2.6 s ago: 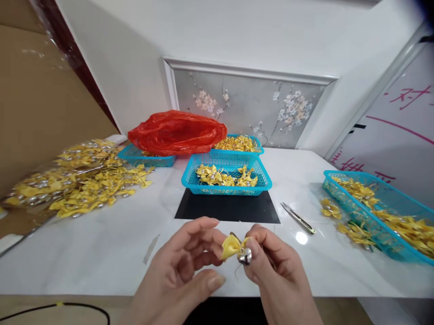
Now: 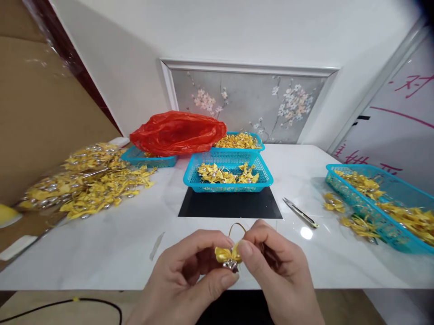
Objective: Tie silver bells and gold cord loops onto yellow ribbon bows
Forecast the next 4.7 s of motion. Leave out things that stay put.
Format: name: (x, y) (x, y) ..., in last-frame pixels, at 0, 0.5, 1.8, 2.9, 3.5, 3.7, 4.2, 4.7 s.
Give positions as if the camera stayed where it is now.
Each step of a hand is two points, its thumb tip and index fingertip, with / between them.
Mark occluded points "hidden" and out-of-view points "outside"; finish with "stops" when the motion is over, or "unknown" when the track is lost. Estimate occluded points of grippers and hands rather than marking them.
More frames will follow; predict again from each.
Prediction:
yellow ribbon bow with silver bell and gold loop: (230, 256) (232, 262) (210, 232) (223, 237) (228, 246) (229, 247) (232, 251) (230, 252)
left hand: (236, 269)/(234, 251) (234, 269)/(231, 258) (191, 231)/(207, 225) (223, 234)/(220, 231) (224, 241)/(224, 246) (224, 239)/(226, 248) (227, 242)/(231, 258) (225, 244)/(227, 256)
right hand: (241, 241)/(242, 263) (242, 242)/(242, 261) (256, 260)/(241, 249) (257, 238)/(233, 243) (243, 238)/(235, 250) (242, 241)/(232, 249) (251, 242)/(234, 250) (245, 245)/(235, 257)

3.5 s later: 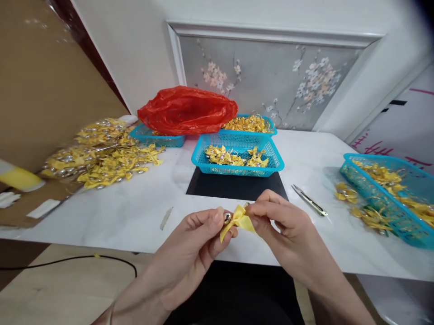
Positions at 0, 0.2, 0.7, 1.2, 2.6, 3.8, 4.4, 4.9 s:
yellow ribbon bow with silver bell and gold loop: (235, 219) (236, 221) (238, 225) (237, 225) (243, 230) (238, 230) (226, 217) (238, 223)
left hand: (232, 214)/(231, 220) (232, 212)/(233, 221) (235, 216)/(237, 231) (232, 217)/(234, 229) (238, 237)/(238, 220) (238, 232)/(241, 236) (220, 217)/(221, 214) (225, 222)/(237, 232)
right hand: (250, 214)/(241, 224) (249, 217)/(239, 223) (257, 218)/(240, 224) (251, 220)/(241, 231) (256, 227)/(253, 245) (246, 244)/(235, 252) unknown

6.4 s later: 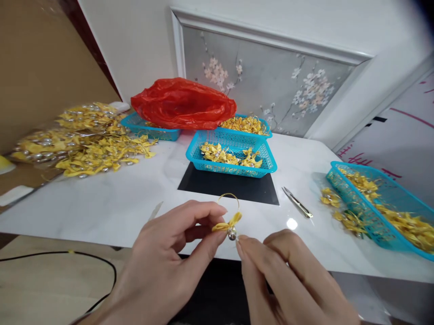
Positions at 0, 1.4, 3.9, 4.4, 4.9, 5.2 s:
left hand: (218, 229)/(228, 220) (221, 228)/(233, 233) (197, 271)/(234, 245) (210, 266)/(239, 253) (215, 231)/(222, 247) (221, 232)/(223, 243)
right hand: (251, 239)/(246, 250) (258, 242)/(239, 242) unknown

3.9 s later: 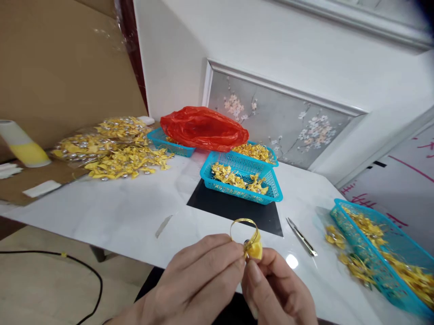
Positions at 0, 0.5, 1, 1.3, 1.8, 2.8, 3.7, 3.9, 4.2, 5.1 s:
yellow ribbon bow with silver bell and gold loop: (252, 248) (252, 254) (245, 249) (246, 255) (252, 269) (254, 280) (259, 264) (255, 264) (253, 261) (248, 249)
sewing needle with thread: hidden hidden hidden hidden hidden (319, 260) (296, 248) (289, 244) (286, 240) (279, 231)
left hand: (220, 284)/(254, 265) (228, 284)/(261, 273) (233, 250)/(242, 266) (239, 252)/(241, 263) (251, 261)/(248, 270) (252, 277)/(246, 280) (248, 266)/(263, 279) (251, 263)/(258, 265) (247, 253)/(248, 260) (248, 247)/(244, 226)

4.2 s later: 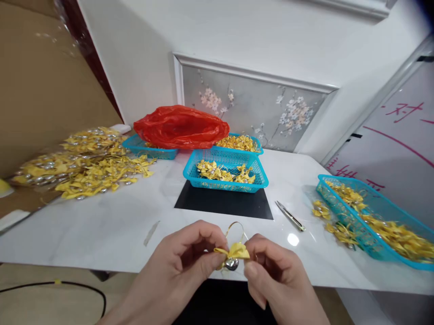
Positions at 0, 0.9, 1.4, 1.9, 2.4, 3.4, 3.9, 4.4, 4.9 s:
yellow ribbon bow with silver bell and gold loop: (233, 255) (227, 244) (228, 254) (221, 251) (224, 253) (215, 240) (202, 223) (215, 241) (214, 242)
sewing needle with thread: (262, 228) (255, 220) (253, 221) (251, 221) (249, 222) (209, 262) (205, 273) (200, 284) (218, 256)
left hand: (226, 248)/(228, 255) (228, 241)/(225, 222) (221, 246)/(230, 247) (213, 243)/(215, 233) (219, 252)/(224, 275) (218, 249)/(220, 262) (203, 223)/(204, 234) (216, 248)/(220, 252) (215, 252)/(217, 266)
right hand: (244, 254)/(239, 263) (242, 248)/(238, 240) (237, 229)/(228, 235) (239, 255)/(227, 259) (244, 240)/(237, 251) (232, 257)/(212, 255) unknown

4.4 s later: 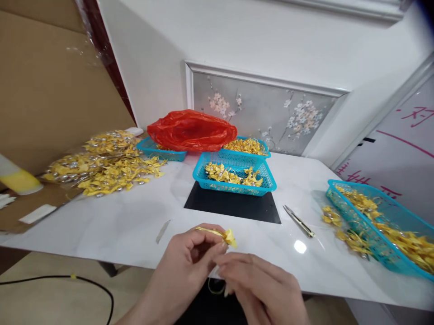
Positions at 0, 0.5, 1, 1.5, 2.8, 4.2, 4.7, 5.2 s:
yellow ribbon bow with silver bell and gold loop: (227, 238) (226, 239) (224, 246) (227, 247) (228, 245) (220, 240) (224, 241) (225, 241)
sewing needle with thread: (214, 277) (230, 253) (227, 247) (225, 243) (248, 251) hidden hidden hidden
left hand: (228, 245)/(231, 249) (227, 248)/(230, 262) (217, 238)/(215, 262) (221, 242)/(219, 265) (223, 240)/(224, 261) (212, 231)/(215, 247) (220, 226)/(219, 242) (222, 228)/(217, 247)
right hand: (231, 278)/(217, 284) (243, 256)/(229, 248) (248, 249)/(229, 244) (240, 249)/(229, 245) (258, 250)/(252, 260) unknown

